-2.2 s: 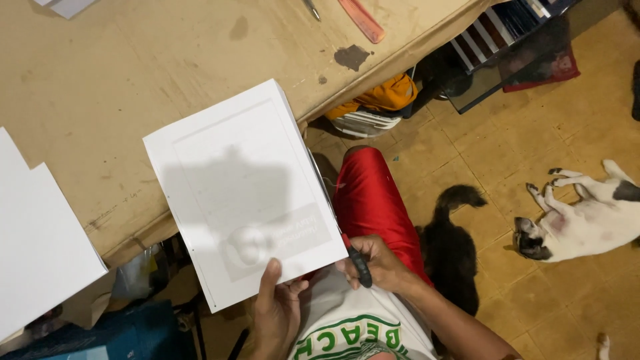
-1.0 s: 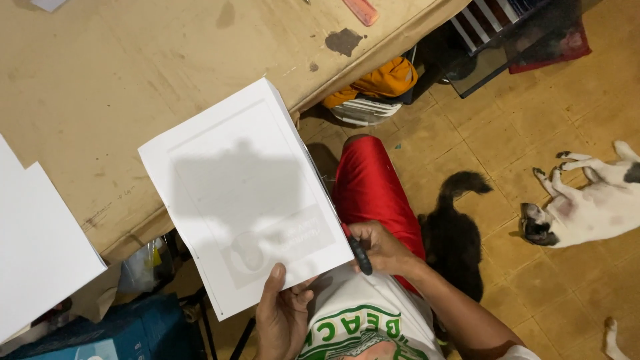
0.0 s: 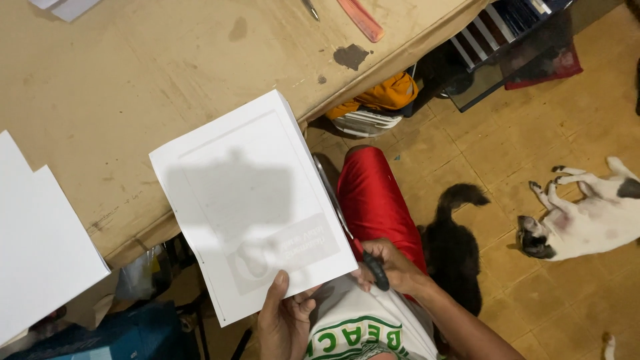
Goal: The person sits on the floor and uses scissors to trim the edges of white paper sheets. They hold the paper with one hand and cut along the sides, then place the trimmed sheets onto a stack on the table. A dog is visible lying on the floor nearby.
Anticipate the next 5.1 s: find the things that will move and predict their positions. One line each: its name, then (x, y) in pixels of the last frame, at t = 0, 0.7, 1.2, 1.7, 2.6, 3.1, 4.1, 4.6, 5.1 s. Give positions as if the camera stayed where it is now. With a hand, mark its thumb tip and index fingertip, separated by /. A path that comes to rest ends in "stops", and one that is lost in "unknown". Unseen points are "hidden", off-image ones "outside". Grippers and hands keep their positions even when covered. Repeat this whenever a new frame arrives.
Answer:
thick stack of printed white paper: (252, 207) (252, 226) (252, 225) (252, 225) (256, 228) (255, 231) hidden hidden (247, 250)
scissors with red and black handles: (355, 242) (338, 234) (335, 227) (340, 236) (337, 232) (332, 224) (326, 218) stops
left hand: (284, 274)/(293, 257) (282, 292)/(288, 276) (282, 290)/(286, 279) (281, 291)/(289, 280) (283, 293)/(289, 283) (280, 301)/(283, 286) unknown
right hand: (357, 277)/(360, 273) (328, 265)/(327, 259) (328, 254)/(344, 255) (336, 270)/(344, 265) (333, 260)/(350, 263) (325, 247)/(343, 253) (318, 246)/(335, 247) stops

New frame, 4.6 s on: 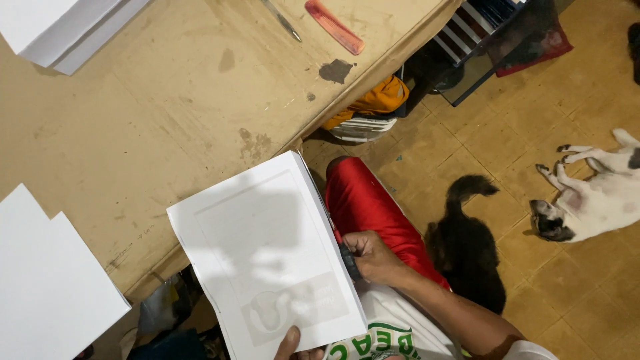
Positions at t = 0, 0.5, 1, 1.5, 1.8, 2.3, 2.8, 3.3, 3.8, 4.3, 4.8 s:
thick stack of printed white paper: hidden (263, 274) (266, 271) (266, 272) (265, 264) (233, 280) (156, 221) (154, 217) (119, 255) (144, 252) (72, 248)
scissors with red and black handles: (337, 234) (334, 235) (342, 239) (339, 239) (357, 228) (380, 202) (295, 58) (287, 51) (276, 56) stops
blank white paper sheet: (35, 298) (35, 298) (35, 298) (35, 298) (35, 298) (35, 298) (35, 298) (35, 298) (35, 298) (53, 314) (64, 311)
right hand: (334, 258)/(347, 261) (330, 260)/(347, 262) (339, 272)/(352, 268) (336, 264)/(348, 270) (353, 256)/(362, 257) (368, 221)/(392, 231) (325, 93)/(322, 80) (309, 75)/(316, 60) (270, 221)/(278, 233) (295, 181)/(299, 161) (237, 118)/(258, 107)

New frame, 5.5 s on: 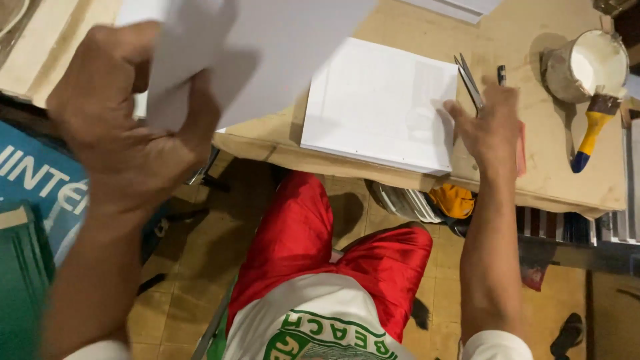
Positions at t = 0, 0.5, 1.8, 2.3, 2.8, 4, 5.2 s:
blank white paper sheet: (255, 35) (453, 65) (418, 87) (380, 99) (380, 96) stops
left hand: (205, 67)/(168, 52) (335, 96)/(299, 37) (312, 153)/(311, 138) (307, 150)/(305, 141) (307, 150)/(306, 141) (313, 147)/(315, 138) (316, 142)/(323, 140)
right hand: (447, 99)/(476, 78) (505, 149)/(511, 181) (457, 130)/(470, 150) (444, 146)/(455, 135) (444, 144)/(457, 132) (447, 169)/(443, 163) (425, 184)/(427, 174)

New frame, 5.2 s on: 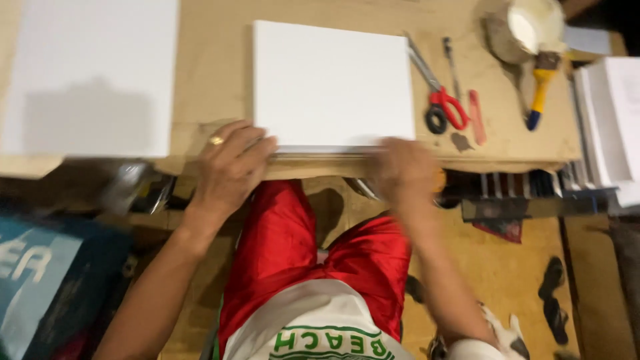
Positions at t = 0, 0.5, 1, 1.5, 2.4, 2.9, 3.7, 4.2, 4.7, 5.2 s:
small red comb: (477, 117) (477, 117) (477, 117) (477, 117) (477, 117) (477, 117) (480, 113) (359, 150) (431, 148) (277, 142)
left hand: (268, 148)/(275, 145) (271, 150)/(274, 147) (370, 156)/(377, 146) (263, 144)/(284, 144) (261, 138)/(258, 143) (311, 151)/(312, 146) (280, 140)/(276, 107) (273, 150)/(277, 103) (268, 153)/(276, 104) (263, 152)/(274, 100)
right hand: (391, 169)/(391, 157) (382, 173)/(377, 153) (411, 151)/(404, 147) (410, 153)/(409, 149) (395, 154)/(404, 144) (324, 158)/(319, 149) (466, 128)/(493, 104) (360, 177)/(358, 143) (426, 163)/(431, 135) (275, 173)/(274, 137)

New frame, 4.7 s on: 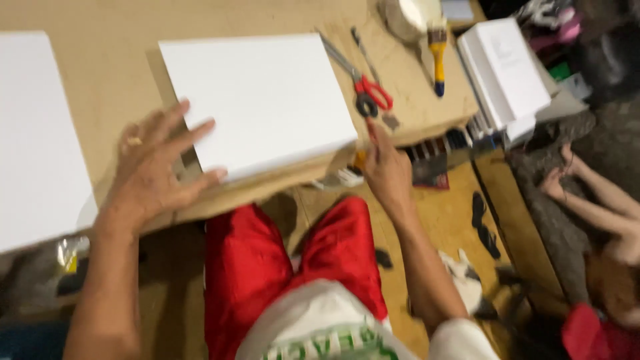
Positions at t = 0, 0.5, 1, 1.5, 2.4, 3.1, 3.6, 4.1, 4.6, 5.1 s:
thick stack of printed white paper: (259, 106) (259, 106) (259, 106) (259, 106) (277, 107) (278, 134) (272, 133) (276, 134) (388, 128) (275, 143)
scissors with red and black handles: (362, 82) (362, 82) (362, 82) (362, 82) (362, 82) (362, 82) (371, 96) (378, 193) (362, 229) (365, 246)
blank white paper sheet: (259, 102) (259, 102) (259, 102) (259, 102) (277, 102) (279, 130) (273, 130) (277, 129) hidden hidden
small red comb: (372, 131) (227, 163) (250, 178) (421, 95) (424, 103) stops
left hand: (222, 178)/(213, 124) (216, 178)/(211, 121) (210, 208)/(207, 119) (237, 172)/(237, 168) (234, 156)/(185, 128) (275, 207)/(244, 153) (286, 185)/(294, 166) (288, 169)/(307, 145) (384, 69)/(371, 41) (260, 189)/(238, 186)
right hand: (373, 146)/(370, 120) (234, 196)/(225, 160) (270, 205)/(257, 182) (386, 110)/(401, 90) (373, 119)/(363, 104) (362, 167)/(353, 160) (373, 123)/(375, 115) (366, 211)/(370, 209) (350, 242)/(352, 244) (353, 264)/(356, 262)

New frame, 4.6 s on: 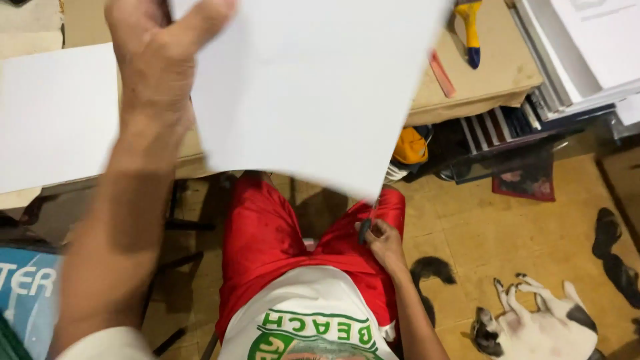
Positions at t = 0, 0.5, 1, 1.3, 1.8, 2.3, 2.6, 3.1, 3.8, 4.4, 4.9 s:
thick stack of printed white paper: (305, 75) (245, 108) (247, 115) (253, 135) (258, 149) (256, 103) (257, 102) (256, 108) (261, 119) stops
scissors with red and black handles: (372, 213) (373, 231) (359, 238) (369, 232) (370, 227) (378, 228) (371, 222) (367, 229) (338, 233) stops
left hand: outside (225, 147)/(215, 145) (297, 166)/(291, 158) (294, 193)/(292, 178) (284, 220)/(283, 194) (182, 166)/(211, 159) (265, 164)/(274, 158) (261, 170)/(272, 167) (302, 186)/(307, 185) stops
right hand: (358, 225)/(361, 228) (357, 247)/(362, 246) (337, 252)/(343, 251) (352, 244)/(354, 252) (353, 236)/(355, 244) (362, 234)/(365, 247) (354, 229)/(356, 236) (349, 239)/(354, 243) (331, 262)/(327, 263) (330, 259)/(326, 261) (327, 256)/(328, 261)

